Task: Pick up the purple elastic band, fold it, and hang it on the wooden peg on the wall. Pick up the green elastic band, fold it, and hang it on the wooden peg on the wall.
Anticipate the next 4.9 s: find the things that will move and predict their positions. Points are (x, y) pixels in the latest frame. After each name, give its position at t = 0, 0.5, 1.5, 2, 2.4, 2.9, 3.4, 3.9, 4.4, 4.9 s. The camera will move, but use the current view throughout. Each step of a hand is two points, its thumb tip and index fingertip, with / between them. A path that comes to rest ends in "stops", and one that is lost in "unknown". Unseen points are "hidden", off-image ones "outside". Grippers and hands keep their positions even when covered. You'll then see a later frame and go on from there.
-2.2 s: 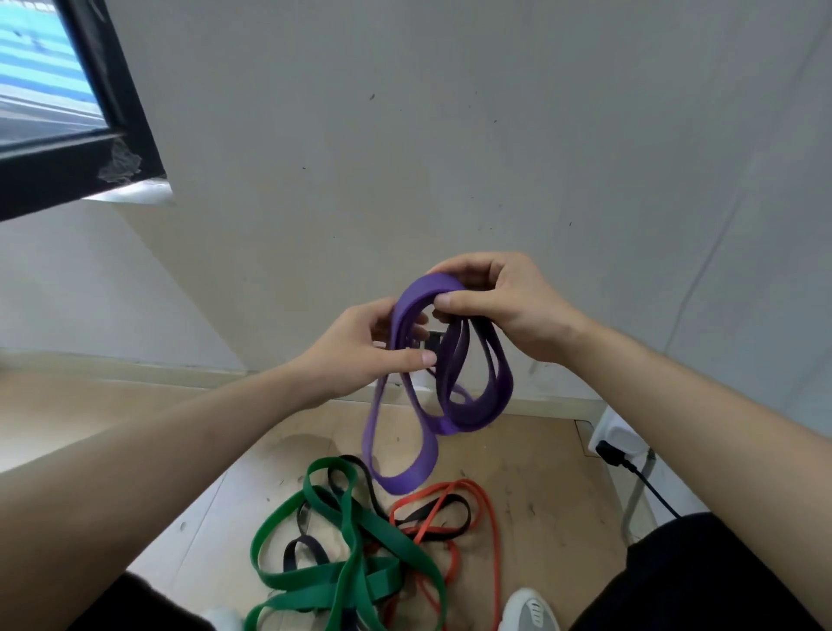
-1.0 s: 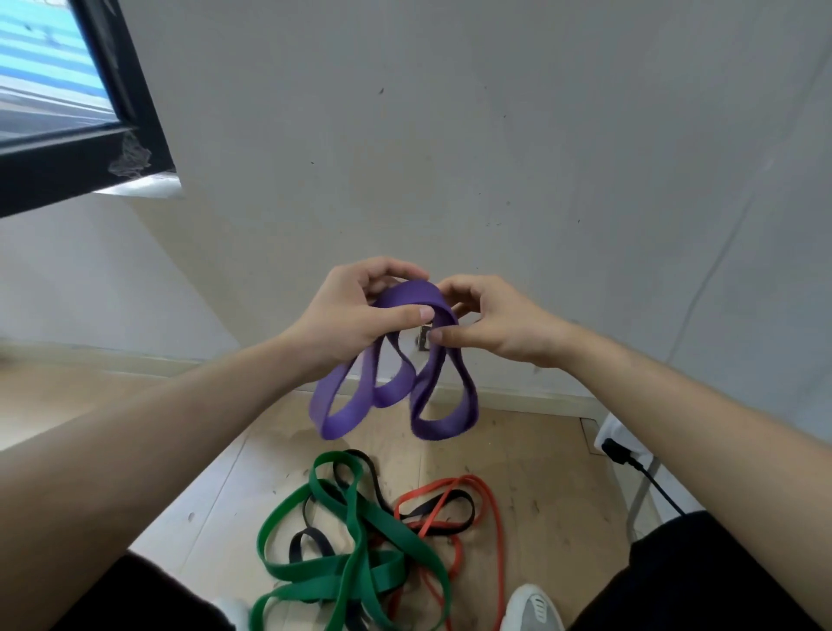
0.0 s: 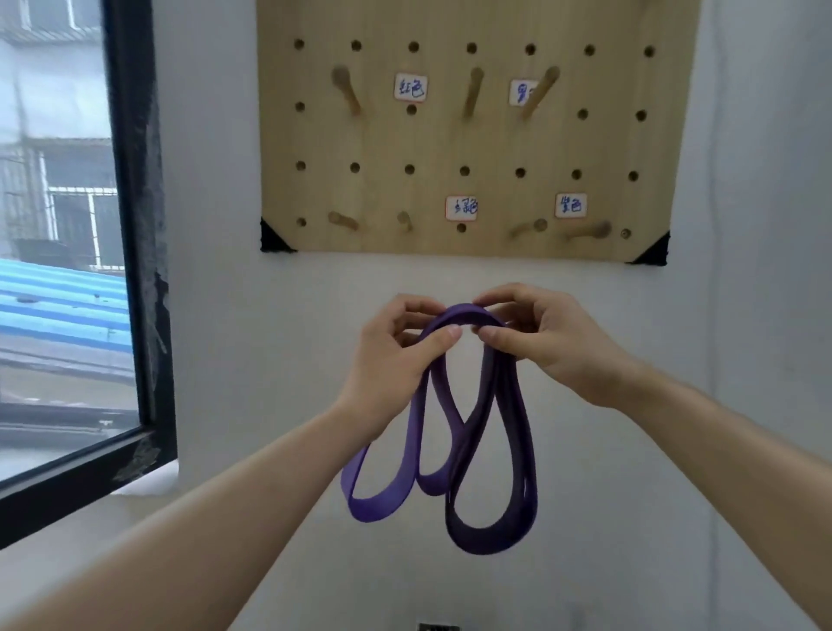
purple elastic band: (452, 416) (531, 271) (537, 286) (504, 449) stops
left hand: (454, 329)/(443, 312) (519, 186)/(512, 177) (488, 244)/(489, 224) (443, 553)/(446, 546) outside outside outside outside outside (179, 606)/(171, 594)
right hand: (483, 331)/(474, 306) (541, 195)/(533, 175) (569, 245)/(565, 221) (504, 519)/(502, 511) outside outside outside outside outside outside

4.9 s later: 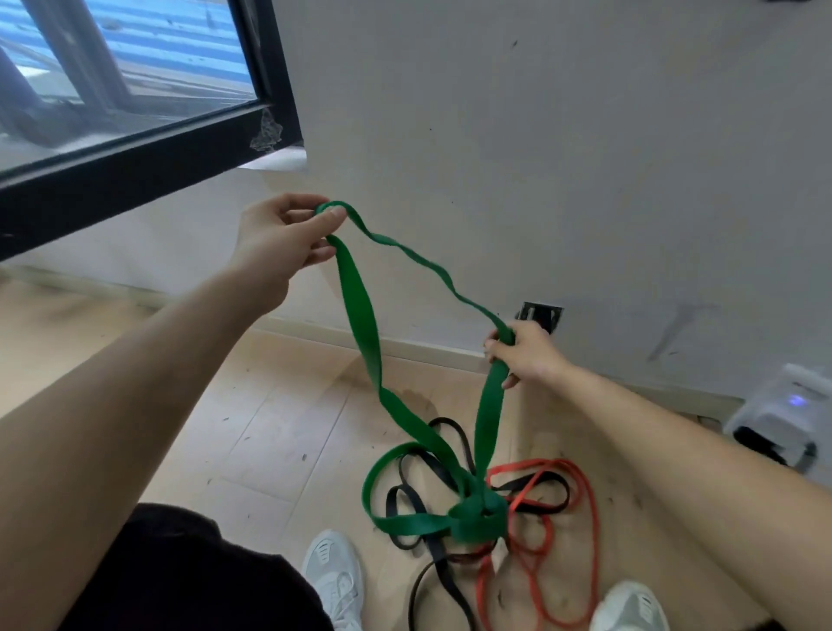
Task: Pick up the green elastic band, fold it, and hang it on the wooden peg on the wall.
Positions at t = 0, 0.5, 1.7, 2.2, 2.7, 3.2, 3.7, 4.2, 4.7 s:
green elastic band: (435, 416) (510, 363) (581, 324) (623, 306) (589, 334) (599, 356) (646, 317) (690, 331) (677, 319)
left hand: (340, 210)/(330, 209) (476, 152)/(473, 158) (574, 276)/(559, 251) (597, 266)/(594, 200) (565, 281)/(589, 226) (559, 297)/(587, 253) (576, 264)/(582, 236) (656, 278)/(640, 223) (613, 265)/(637, 228)
right hand: (490, 343)/(489, 347) (555, 295)/(558, 286) (589, 191)/(594, 185) (624, 191)/(636, 182) (590, 272)/(588, 213) (583, 261)/(581, 256) (714, 130)/(701, 145) (736, 123)/(727, 156) (786, 114)/(765, 140)

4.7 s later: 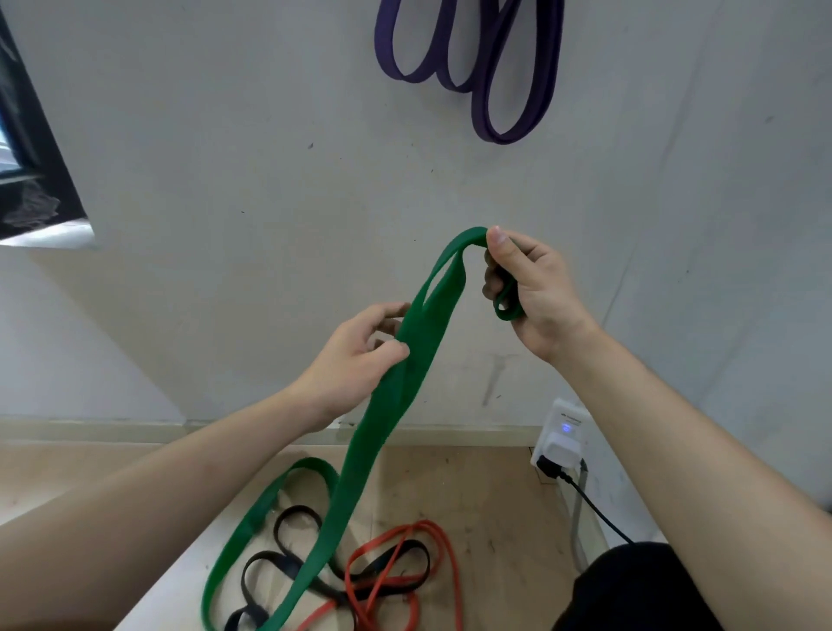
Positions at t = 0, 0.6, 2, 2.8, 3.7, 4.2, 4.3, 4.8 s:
green elastic band: (377, 423) (346, 421) (357, 469) (331, 522) (333, 459) (313, 470) (323, 464) (349, 384)
left hand: (400, 344)/(416, 310) (379, 313)/(392, 284) (405, 415)/(390, 386) (373, 466)/(382, 434) (360, 422)/(377, 390) (352, 425)/(356, 396) (353, 429)/(350, 409) (351, 397)/(354, 376)
right hand: (488, 228)/(479, 246) (496, 251)/(477, 269) (405, 356)/(401, 329) (368, 467)/(369, 432) (415, 408)/(414, 388) (372, 407)/(374, 388) (372, 395)/(373, 378) (431, 355)/(425, 338)

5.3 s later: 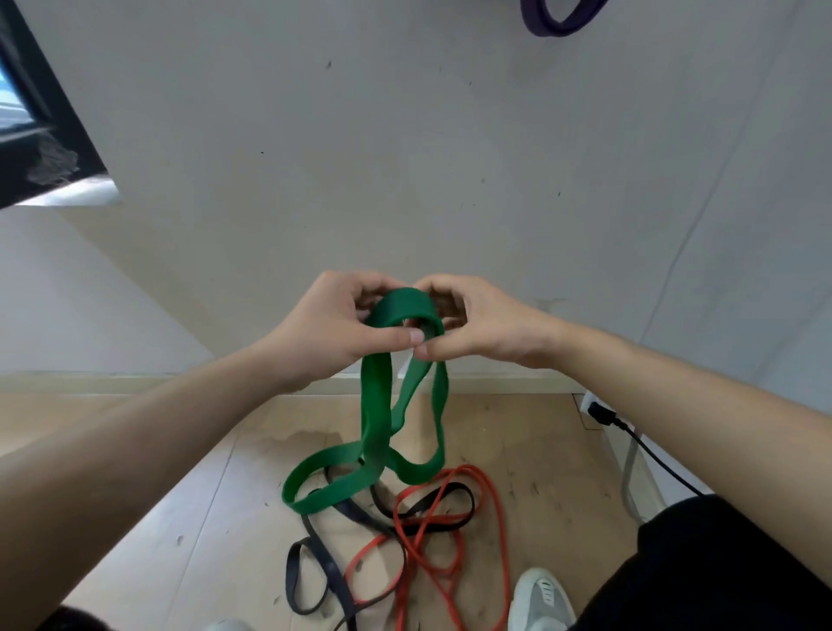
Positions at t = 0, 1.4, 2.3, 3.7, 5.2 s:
green elastic band: (380, 410) (380, 395) (393, 402) (414, 396) (428, 377)
left hand: (418, 337)/(417, 307) (394, 355)/(386, 333) (415, 348)/(424, 327) (404, 377)/(406, 350) (396, 376)/(399, 341)
right hand: (416, 354)/(411, 322) (414, 319)/(407, 304) (415, 357)/(413, 334) (436, 322)/(414, 284) (453, 300)/(452, 266)

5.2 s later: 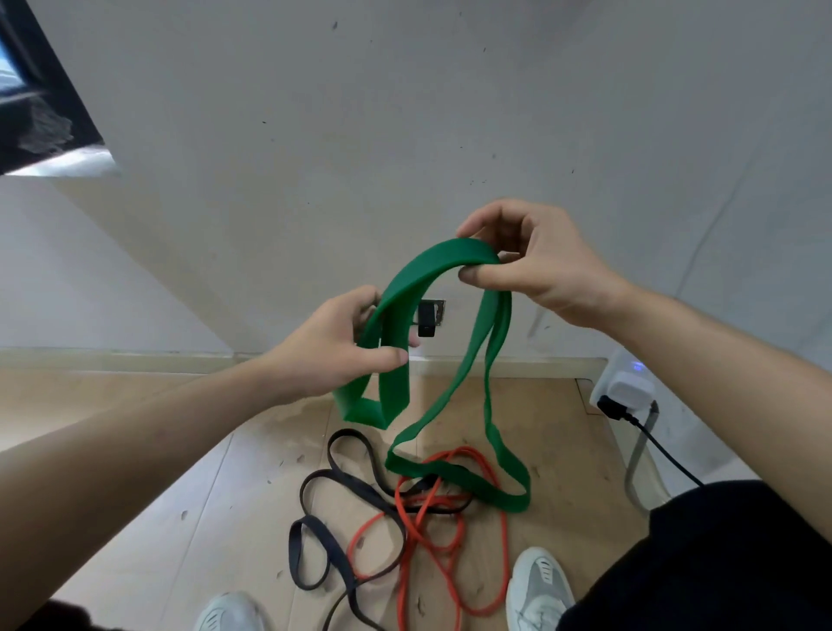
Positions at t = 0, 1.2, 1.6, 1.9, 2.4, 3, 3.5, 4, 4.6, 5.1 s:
green elastic band: (435, 358) (456, 383) (479, 377) (484, 383) (486, 378) (491, 385) (480, 405) (439, 414) (433, 396) (432, 400)
left hand: (402, 356)/(406, 321) (370, 380)/(382, 358) (364, 374)/(381, 341) (332, 317)/(345, 294) (336, 304)/(361, 276) (352, 330)/(363, 282) (377, 344)/(383, 293) (427, 356)/(411, 334) (359, 327)/(347, 318) (418, 364)/(420, 334)
right hand: (463, 278)/(463, 243) (438, 293)/(433, 267) (478, 294)/(474, 274) (477, 305)/(474, 289) (478, 307)/(478, 293) (479, 305)/(481, 295) (456, 317)/(448, 293) (430, 343)/(424, 301) (438, 371)/(444, 350) (426, 324)/(422, 280)

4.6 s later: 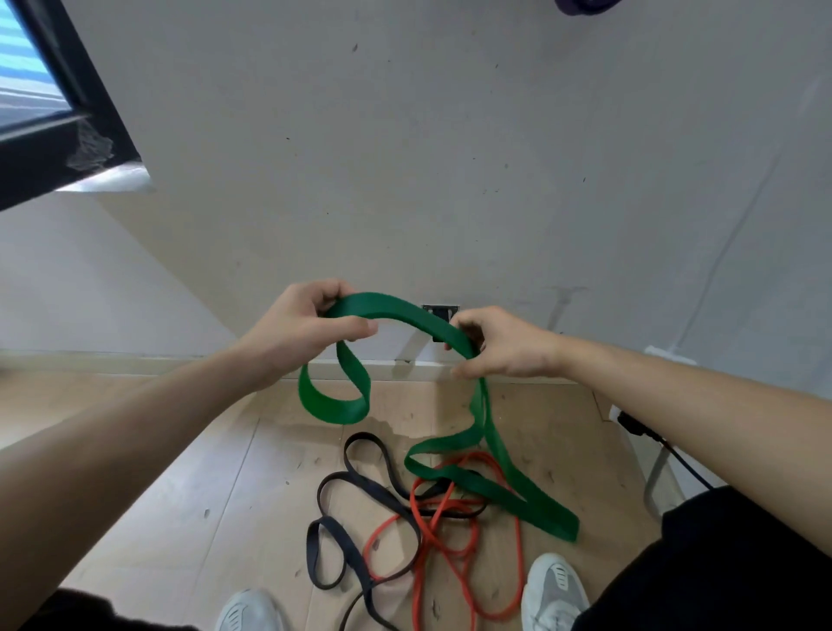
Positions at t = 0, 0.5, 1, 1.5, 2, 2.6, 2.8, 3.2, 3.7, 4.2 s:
green elastic band: (449, 397) (447, 399) (422, 385) (407, 362) (420, 370) (398, 370) (400, 367) (416, 365) (412, 323) (390, 352)
left hand: (378, 330)/(366, 321) (434, 364)/(436, 337) (421, 328)/(405, 301) (342, 322)/(329, 302) (412, 320)/(410, 297) (404, 306)/(403, 296) (406, 305)/(410, 293) (448, 342)/(440, 296) (429, 327)/(419, 310) (413, 339)/(424, 313)
right hand: (453, 373)/(458, 353) (441, 327)/(438, 286) (432, 386)/(431, 361) (460, 336)/(451, 311) (425, 288)/(415, 244) (435, 309)/(427, 279) (425, 283)/(414, 240) (432, 254)/(427, 228) (504, 209)/(496, 185) (442, 342)/(424, 268)

